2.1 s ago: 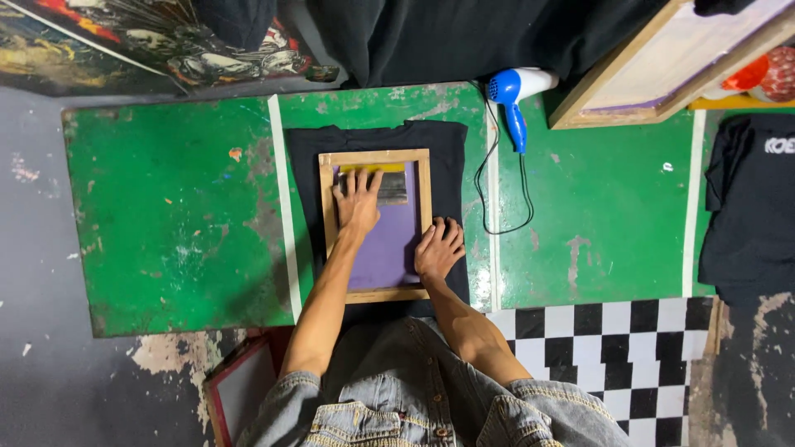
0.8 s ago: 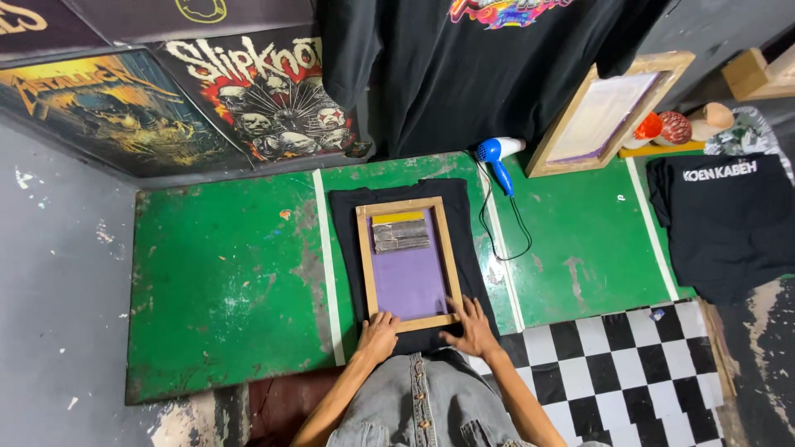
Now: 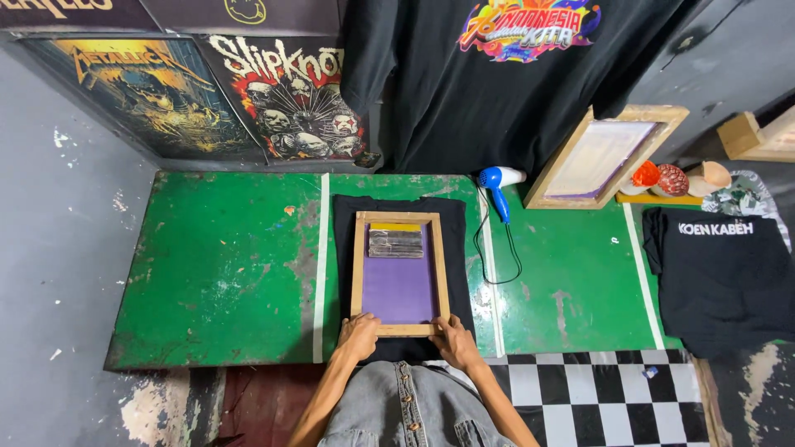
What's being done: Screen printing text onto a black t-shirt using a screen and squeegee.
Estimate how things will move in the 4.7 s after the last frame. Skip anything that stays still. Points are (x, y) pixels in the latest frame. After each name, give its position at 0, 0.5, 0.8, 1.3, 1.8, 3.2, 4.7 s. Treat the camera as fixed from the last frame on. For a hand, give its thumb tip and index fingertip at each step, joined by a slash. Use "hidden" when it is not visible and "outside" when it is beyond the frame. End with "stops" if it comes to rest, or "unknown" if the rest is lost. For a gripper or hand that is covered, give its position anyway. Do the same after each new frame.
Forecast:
squeegee with yellow blade: (395, 241) (395, 241) (395, 241) (395, 241) (395, 241) (404, 224) (404, 247)
left hand: (375, 337)/(377, 326) (375, 331)/(381, 320) (374, 336)/(381, 324) (373, 338)/(378, 331) (373, 328)/(375, 322) (400, 237)/(402, 219) (404, 261)/(404, 240)
right hand: (434, 340)/(433, 324) (441, 331)/(438, 319) (443, 334)/(439, 322) (454, 303)/(459, 290) (435, 265)/(443, 252) (444, 259)/(443, 254) (446, 258)/(444, 255)

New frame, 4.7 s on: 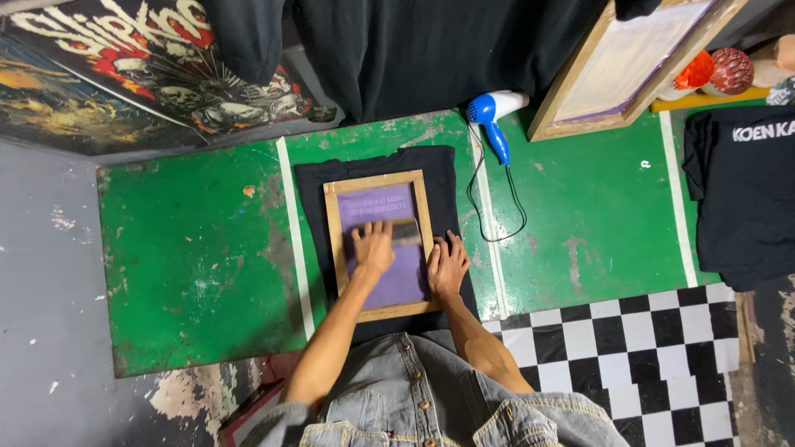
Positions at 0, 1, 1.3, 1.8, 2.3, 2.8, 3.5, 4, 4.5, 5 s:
squeegee with yellow blade: (386, 233) (384, 198) (392, 265) (392, 282) (384, 209) (392, 302) (382, 213) (388, 305) (366, 214) (355, 220)
left hand: (388, 249)/(386, 222) (386, 209)/(383, 195) (392, 280)/(389, 255) (393, 293)/(389, 287) (387, 223)/(382, 204) (393, 313)/(392, 289) (380, 227)/(382, 204) (386, 313)/(390, 290) (365, 224)/(366, 202) (356, 248)/(360, 212)

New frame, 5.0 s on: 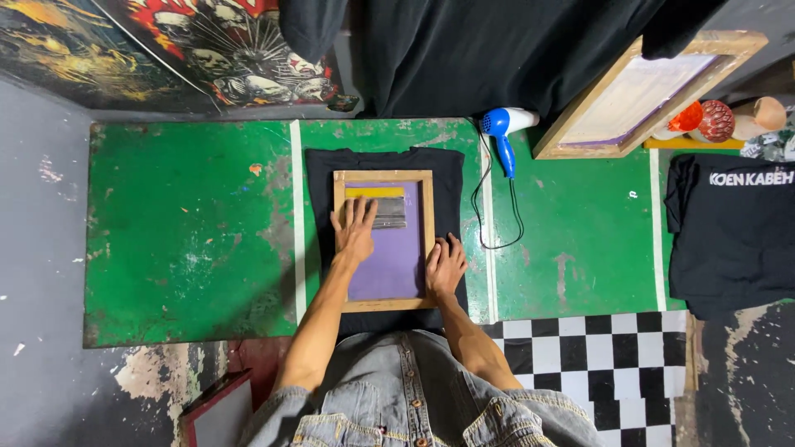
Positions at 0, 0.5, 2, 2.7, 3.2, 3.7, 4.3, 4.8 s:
wooden screen frame with purple mesh: (385, 240) (382, 244) (376, 247) (377, 240) (377, 240) (377, 235) (383, 229) (431, 230)
left hand: (366, 239)/(374, 203) (371, 318)/(367, 301) (359, 314)/(359, 297) (363, 310)/(360, 297) (370, 305)/(369, 294) (358, 259)/(357, 250) (344, 236)/(330, 228) (389, 251)/(376, 246)
right hand: (436, 245)/(435, 239) (412, 287)/(428, 259) (417, 314)/(417, 294) (413, 313)/(413, 296) (411, 303)/(416, 280) (419, 252)/(432, 236) (418, 247)/(433, 229) (474, 239)/(480, 227)

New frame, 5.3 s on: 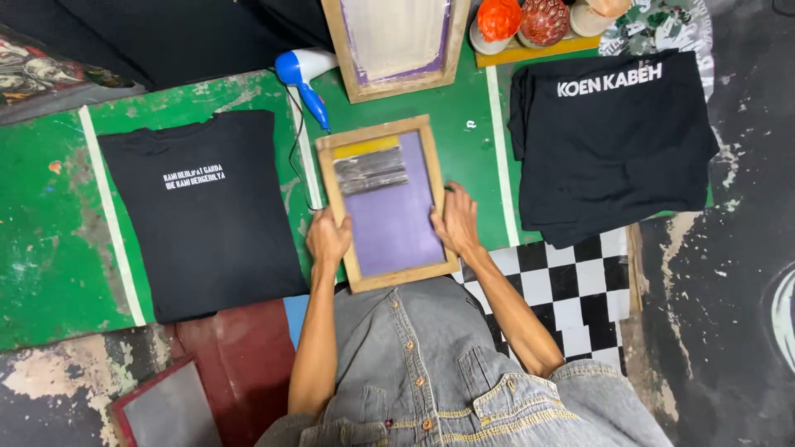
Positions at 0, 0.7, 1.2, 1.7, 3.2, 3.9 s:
wooden screen frame with purple mesh: (388, 204) (423, 189) (423, 184) (423, 176) stops
blue and white hair dryer: (299, 73) (299, 73) (299, 73) (299, 73) (308, 110) (218, 253)
left hand: (347, 218)/(335, 213) (386, 194)/(371, 186) (387, 190)/(371, 182) (363, 201)/(351, 192) (206, 232)/(214, 227) (230, 283)/(236, 275)
right hand: (430, 209)/(439, 197) (463, 194)/(474, 181) (463, 193)/(475, 178) (446, 202)/(458, 189) (315, 153)/(337, 132) (245, 270)/(251, 264)

